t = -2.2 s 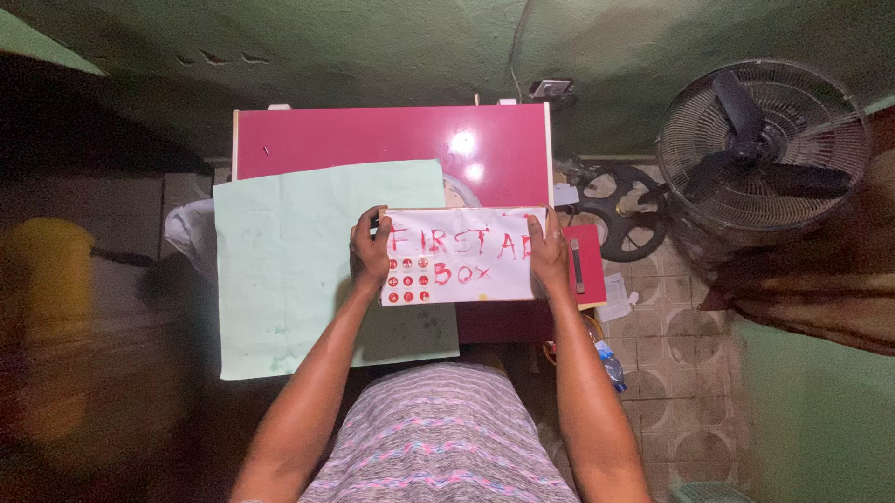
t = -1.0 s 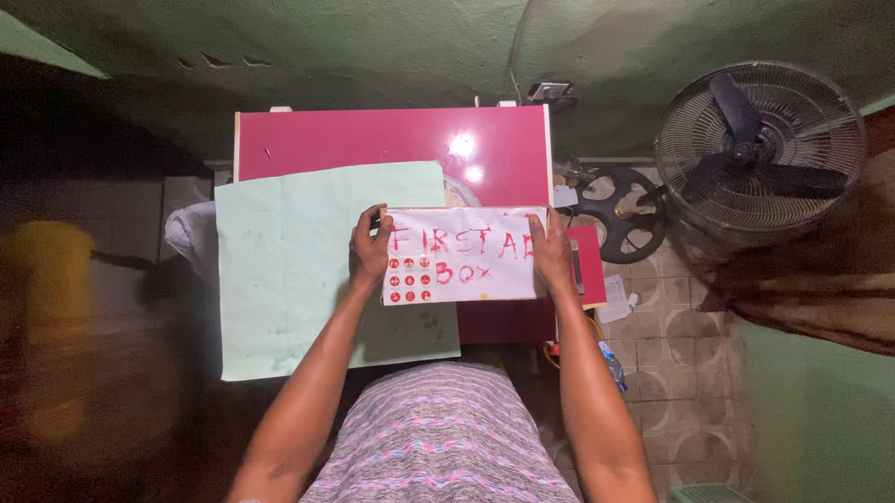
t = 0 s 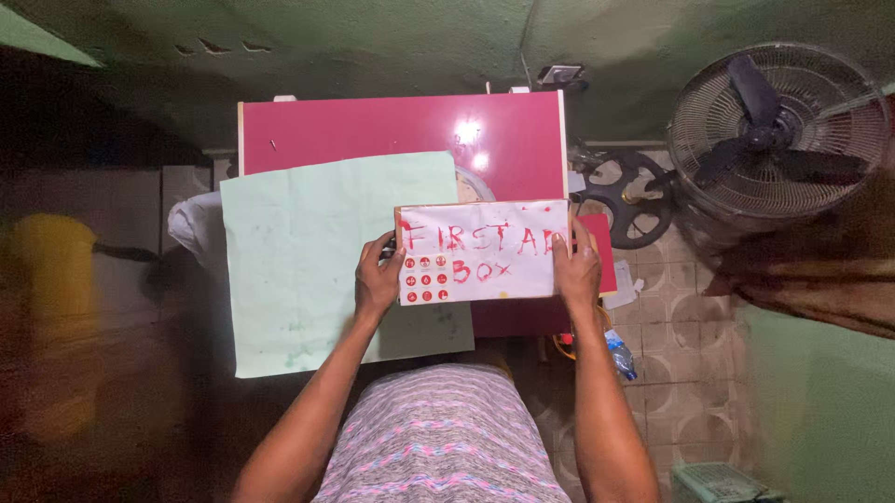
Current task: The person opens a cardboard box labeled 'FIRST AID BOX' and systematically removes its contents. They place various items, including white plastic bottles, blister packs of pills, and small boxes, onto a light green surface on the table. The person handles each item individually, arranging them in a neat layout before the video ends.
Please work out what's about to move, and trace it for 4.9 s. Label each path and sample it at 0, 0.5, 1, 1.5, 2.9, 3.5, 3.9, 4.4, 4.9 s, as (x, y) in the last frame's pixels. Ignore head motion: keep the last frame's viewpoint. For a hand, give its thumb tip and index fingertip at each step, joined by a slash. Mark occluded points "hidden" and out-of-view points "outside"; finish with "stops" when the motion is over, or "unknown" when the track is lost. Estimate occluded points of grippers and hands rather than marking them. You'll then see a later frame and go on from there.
white box lid labeled FIRST AID BOX: (481, 251) (480, 251) (476, 250) (478, 251) (349, 168) (443, 155) (455, 165) stops
cardboard first aid box: hidden hidden hidden hidden (491, 248) (480, 246) (474, 245) (477, 251) (474, 254)
left hand: (402, 250)/(395, 233) (399, 250)/(394, 233) (399, 251)/(393, 233) (399, 251)/(394, 234) (291, 219)/(275, 201) (381, 173)/(365, 154) (389, 189)/(382, 175) (407, 292)/(390, 265) (404, 294)/(388, 267)
right hand: (557, 236)/(572, 214) (557, 235)/(572, 216) (554, 235)/(569, 216) (554, 235)/(569, 215) (488, 250)/(494, 237) (466, 271)/(465, 265) (458, 271)/(462, 259) (433, 264)/(442, 236) (437, 264)/(442, 241)

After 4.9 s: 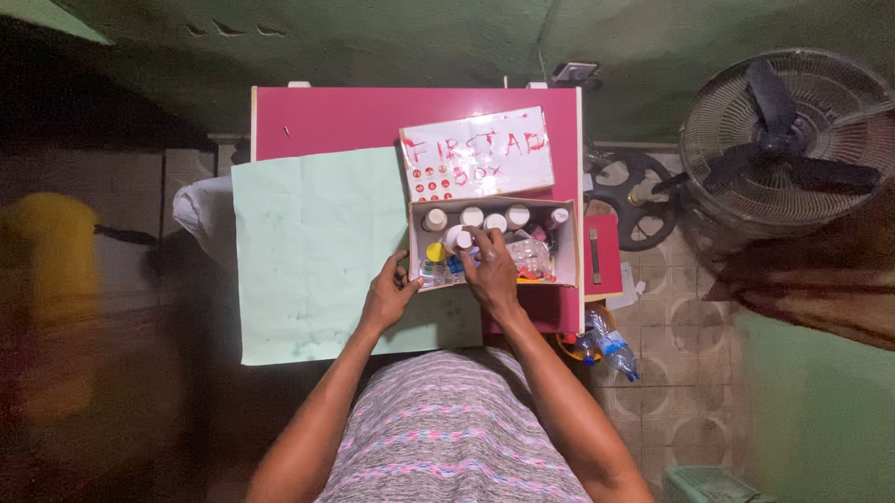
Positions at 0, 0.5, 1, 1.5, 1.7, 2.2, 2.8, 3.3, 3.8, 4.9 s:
wide white plastic bottle: (457, 240) (423, 242) (371, 224) (364, 204) stops
small cream-capped bottle: (435, 219) (435, 219) (435, 219) (435, 219) (435, 219) (438, 216) (410, 226) (343, 234) (335, 202) (339, 205)
left hand: (421, 280)/(405, 253) (428, 274)/(403, 224) (388, 239)/(362, 209) (377, 218)/(357, 191) (377, 225)/(350, 193) (392, 274)/(385, 253) (404, 263)/(385, 223) (363, 247)/(341, 222) (350, 213)/(334, 191) (395, 264)/(389, 243)
right hand: (458, 250)/(464, 227) (431, 258)/(437, 229) (422, 272)/(426, 250) (434, 287)/(440, 268) (436, 283)/(441, 264) (439, 225)/(456, 203) (415, 236)/(427, 214) (393, 271)/(399, 250) (414, 283)/(420, 265) (451, 237)/(470, 212)

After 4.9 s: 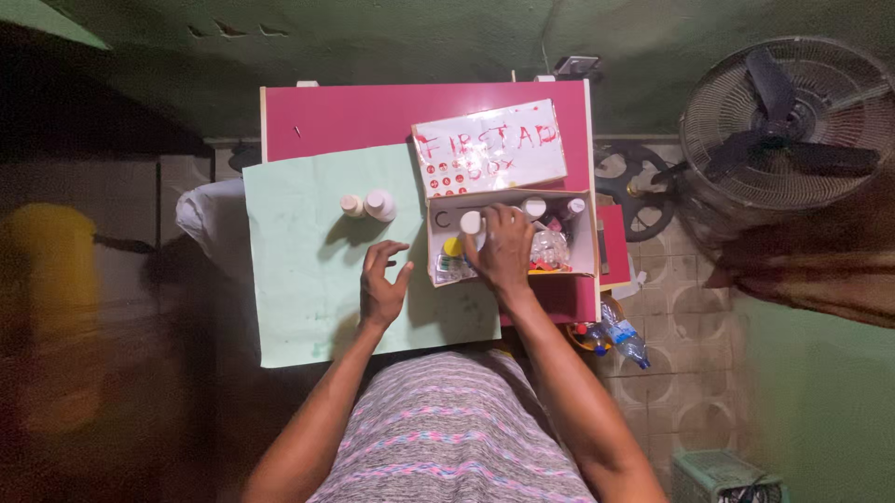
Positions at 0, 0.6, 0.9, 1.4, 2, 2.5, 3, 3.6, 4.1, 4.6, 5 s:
white-capped medicine bottle: (470, 224) (397, 249) (387, 247) (362, 238) (353, 237) (351, 237) (354, 237) stops
white-capped medicine bottle: (511, 219) (511, 219) (511, 219) (511, 219) (505, 223) (464, 217) (384, 233) stops
white-capped cream bottle: (533, 208) (533, 208) (533, 208) (533, 208) (533, 208) (533, 208) (533, 208) (533, 208) (521, 216) (495, 222) (426, 253)
left hand: (411, 265)/(404, 244) (410, 262)/(394, 230) (401, 259)/(384, 229) (376, 251)/(356, 225) (359, 255)/(332, 222) (360, 257)/(349, 238) (360, 267)/(352, 239) (367, 270)/(352, 235) (370, 269)/(353, 236) (364, 258)/(346, 230) (411, 265)/(413, 250)
right hand: (466, 236)/(485, 211) (415, 271)/(427, 240) (427, 276)/(433, 256) (480, 245)/(492, 218) (497, 237)/(508, 211) (464, 238)/(472, 212) (391, 249)/(379, 235) (447, 232)/(448, 214) (512, 226)/(524, 209) (503, 227)/(514, 203) (436, 252)/(445, 236)

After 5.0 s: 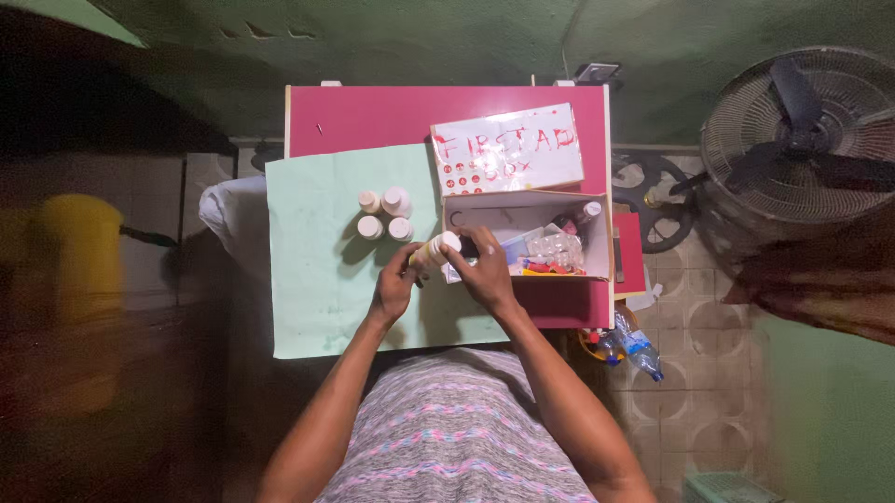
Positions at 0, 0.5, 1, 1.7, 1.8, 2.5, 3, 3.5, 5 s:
white-capped cream bottle: (436, 250) (403, 266) (357, 256) (359, 251) (360, 253) (371, 254) stops
small yellow-capped jar: (464, 251) (466, 250) (468, 250) (459, 228) (443, 231) hidden hidden (397, 252) (397, 252)
red bottle with white cap: (587, 214) (587, 214) (587, 214) (587, 214) (587, 214) (587, 214) (587, 214) (587, 214) (525, 205)
left hand: (421, 263)/(423, 248) (409, 283)/(394, 254) (374, 265)/(352, 245) (362, 271)/(344, 243) (367, 265)/(348, 243) (378, 265)/(361, 248) (379, 267)/(360, 246) (401, 263)/(393, 248) (454, 260)/(439, 236)
right hand: (446, 249)/(455, 234) (439, 251)/(448, 238) (467, 259)/(469, 229) (471, 233)/(466, 214) (453, 235)/(449, 215) (401, 274)/(391, 257) (403, 266)/(393, 244) (546, 222)/(555, 205) (529, 216)/(543, 197)

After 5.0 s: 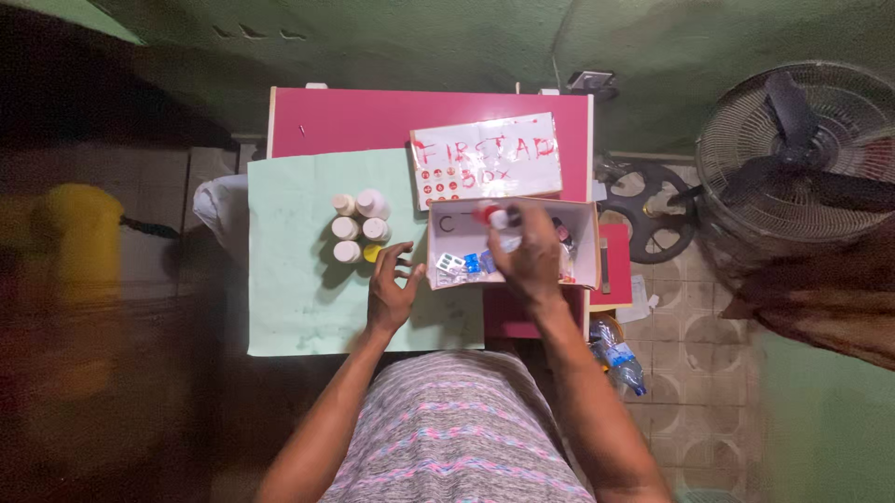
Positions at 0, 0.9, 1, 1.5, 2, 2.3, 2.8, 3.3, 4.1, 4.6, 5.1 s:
red bottle with white cap: (492, 217) (318, 177) (326, 176) (347, 187) (358, 193) stops
dark bottle with pink label: (561, 232) (561, 232) (561, 232) (561, 232) (561, 232) (548, 229) (546, 225) (522, 234) (482, 255) (471, 263) (467, 271)
black bottle cap: hidden hidden hidden hidden hidden hidden hidden (497, 244) (452, 259) (437, 267) (431, 272)
left hand: (422, 268)/(409, 243) (327, 188)/(310, 165) (331, 181)/(320, 164) (350, 191)/(343, 177) (362, 212)/(357, 194) (429, 283)/(434, 270) (445, 292)/(448, 282) (461, 283)/(455, 260) (458, 270)/(452, 251) (447, 271)/(442, 260) (440, 276)/(434, 262)
right hand: (494, 228)/(507, 209) (414, 285)/(426, 252) (416, 289)/(426, 253) (420, 288)/(425, 254) (481, 248)/(487, 229) (562, 233)/(561, 219) (546, 234)/(555, 215) (527, 233)/(531, 217) (487, 255)/(489, 237) (477, 262)/(478, 249) (472, 267)/(470, 256)

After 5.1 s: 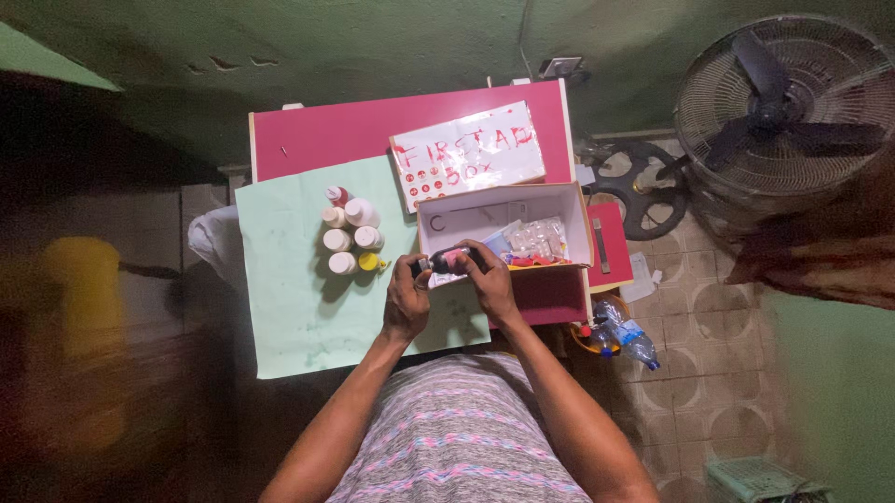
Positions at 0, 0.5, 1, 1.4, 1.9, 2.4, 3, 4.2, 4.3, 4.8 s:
dark bottle with pink label: (454, 261) (437, 260) (451, 259) (451, 267) (473, 267) (469, 289) (465, 420) (538, 318) (538, 317) (526, 312)
black bottle cap: (420, 267) (402, 263) (411, 263) (415, 273) (405, 282) (395, 292) (389, 301) hidden hidden (425, 362)
left hand: (427, 269)/(421, 257) (388, 256)/(410, 255) (417, 274)/(423, 257) (406, 253)/(420, 289) (392, 256)/(406, 296) (378, 267)/(398, 306) (368, 276)/(390, 314) (381, 427)/(432, 392) (383, 427)/(434, 392) (394, 378)/(437, 342)
right hand: (459, 256)/(457, 247) (439, 275)/(444, 247) (460, 274)/(462, 240) (465, 293)/(463, 257) (498, 284)/(493, 242) (491, 296)/(471, 256) (500, 415)/(480, 372) (571, 337)/(560, 281) (572, 334)/(562, 277) (559, 333)/(553, 277)

